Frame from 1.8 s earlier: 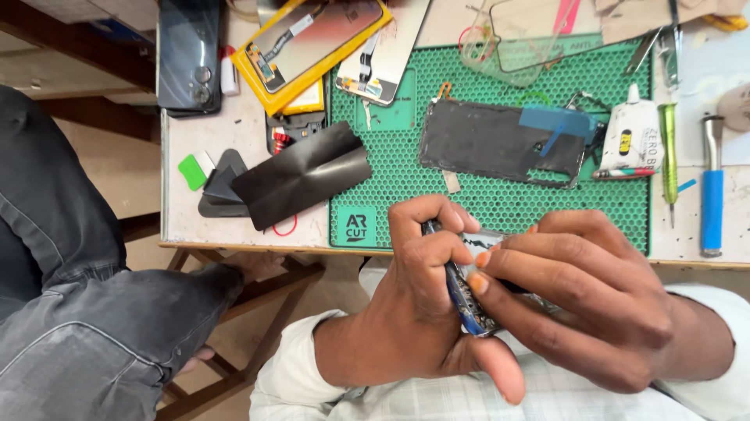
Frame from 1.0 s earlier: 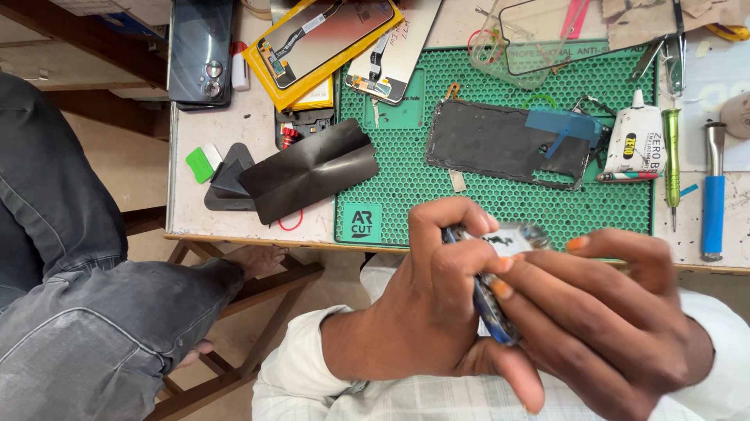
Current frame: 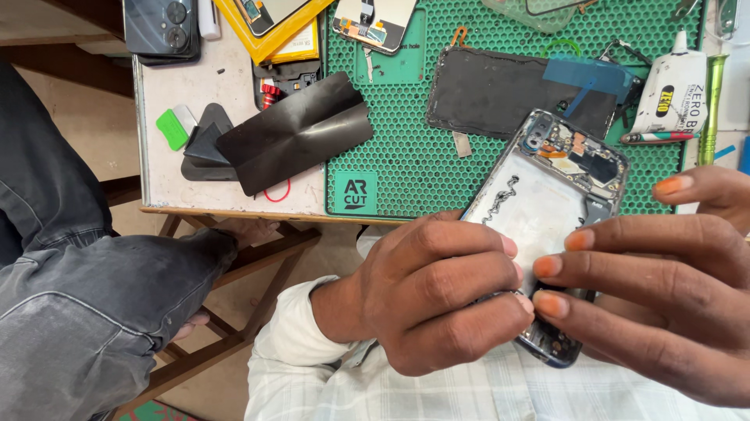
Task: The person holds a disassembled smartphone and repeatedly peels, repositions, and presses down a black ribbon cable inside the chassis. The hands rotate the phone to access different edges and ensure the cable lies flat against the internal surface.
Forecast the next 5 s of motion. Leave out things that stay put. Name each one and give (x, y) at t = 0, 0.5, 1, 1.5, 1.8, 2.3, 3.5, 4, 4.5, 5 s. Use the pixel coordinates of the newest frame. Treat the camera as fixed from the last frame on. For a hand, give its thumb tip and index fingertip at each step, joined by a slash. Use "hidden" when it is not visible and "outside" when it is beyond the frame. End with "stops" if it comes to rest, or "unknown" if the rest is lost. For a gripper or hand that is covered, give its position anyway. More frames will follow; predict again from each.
disassembled smartphone chassis: (541, 232) (547, 244) (517, 250) (482, 198) (478, 196) (487, 189) stops
black ribbon cable: (574, 292) (573, 299) (535, 312) (493, 244) (497, 225) (508, 218) (514, 222) stops
left hand: (516, 299)/(519, 299) (517, 313)/(512, 307) (498, 306)/(494, 290) (475, 249)/(472, 208) (470, 277)/(462, 180) (496, 276)/(453, 165) (494, 276)/(455, 166) (491, 271)/(459, 165) (498, 276)/(460, 167) (498, 277)/(464, 168)
right hand: (573, 350)/(552, 319) (570, 329)/(547, 324) (526, 325)/(512, 285) (495, 228)/(496, 211) (479, 206)/(490, 192) (476, 242)/(466, 215) (489, 253)/(479, 227) (498, 245)/(477, 230) (495, 255)/(482, 228) (497, 251)/(484, 230)

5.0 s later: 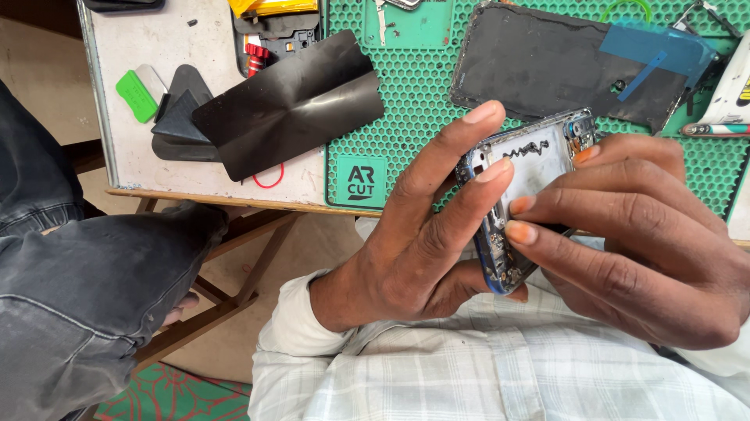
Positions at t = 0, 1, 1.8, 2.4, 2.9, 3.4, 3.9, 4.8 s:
disassembled smartphone chassis: (525, 193) (526, 180) (509, 166) (542, 186) (530, 265) (541, 284) (566, 291) (633, 300)
black ribbon cable: (553, 229) hidden hidden hidden (504, 250) (506, 274) (536, 274) (591, 279)
left hand: (528, 290)/(507, 168) (517, 270)/(490, 150) (509, 216)/(481, 123) (531, 240)/(521, 90) (478, 174)/(551, 153) (504, 213)/(558, 190) (545, 283)/(541, 238) (640, 286)/(624, 244)
right hand: (523, 253)/(516, 236) (509, 229)/(512, 210) (483, 213)/(499, 187) (503, 207)/(549, 163) (564, 207)/(560, 187) (622, 239)/(600, 234) (606, 248)/(616, 236) (707, 297)/(696, 294)

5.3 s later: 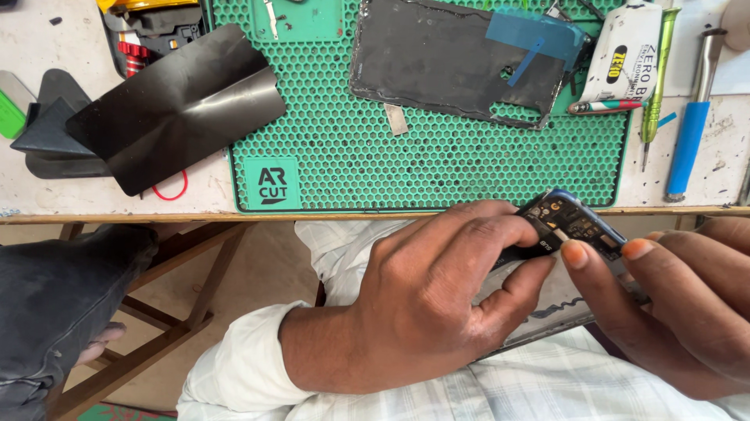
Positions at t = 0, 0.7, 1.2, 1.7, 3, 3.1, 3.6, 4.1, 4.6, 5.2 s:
disassembled smartphone chassis: (545, 275) (556, 274) (556, 273) (550, 277) (540, 288) (538, 288) (497, 295) (506, 281) (519, 297) (508, 304)
black ribbon cable: (511, 255) (539, 258) (539, 253) hidden hidden hidden hidden (452, 292) (462, 275) (454, 264)
left hand: (545, 265)/(523, 225) (555, 274)/(530, 235) (555, 274)/(529, 232) (546, 267)/(530, 201) (536, 263)/(553, 214) (533, 262)/(546, 220) (516, 231)/(517, 216) (511, 199)/(515, 196) (492, 208)/(509, 208) (466, 184)/(494, 193)
right hand: (592, 278)/(572, 269) (583, 302)/(582, 267) (586, 278)/(580, 259) (591, 285)/(578, 268) (599, 260)/(571, 276) (594, 255)/(565, 276) (563, 222)/(548, 231) (555, 222)/(530, 228) (549, 246)/(576, 243) (561, 238)/(585, 214)

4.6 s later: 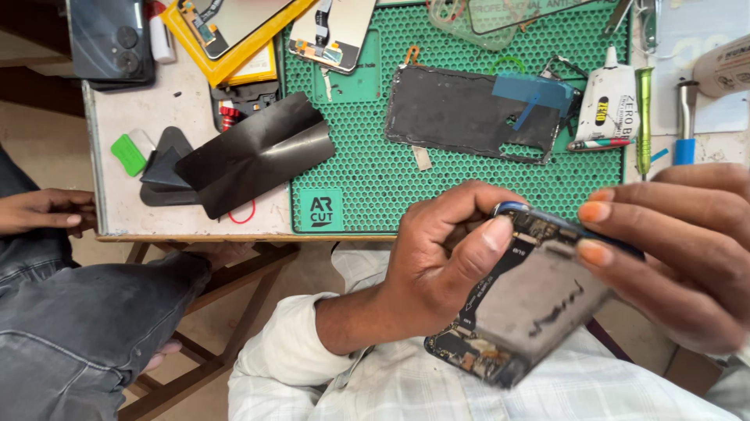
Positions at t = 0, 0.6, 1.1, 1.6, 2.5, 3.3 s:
disassembled smartphone chassis: (527, 295) (519, 303) (453, 192) (426, 189) (371, 163) outside
black ribbon cable: (483, 287) (475, 277) (432, 217) (428, 203) (555, 99) (464, 113)
left hand: (504, 226)/(521, 229) (481, 206)/(508, 216) (377, 181)/(419, 103) (387, 224)/(417, 157) (269, 174)/(304, 119) (12, 271)/outside
right hand: (560, 263)/(577, 253) (573, 258)/(581, 228) (453, 219)/(481, 175) (433, 212)/(444, 184) (569, 114)/(571, 117) (473, 128)/(475, 106)

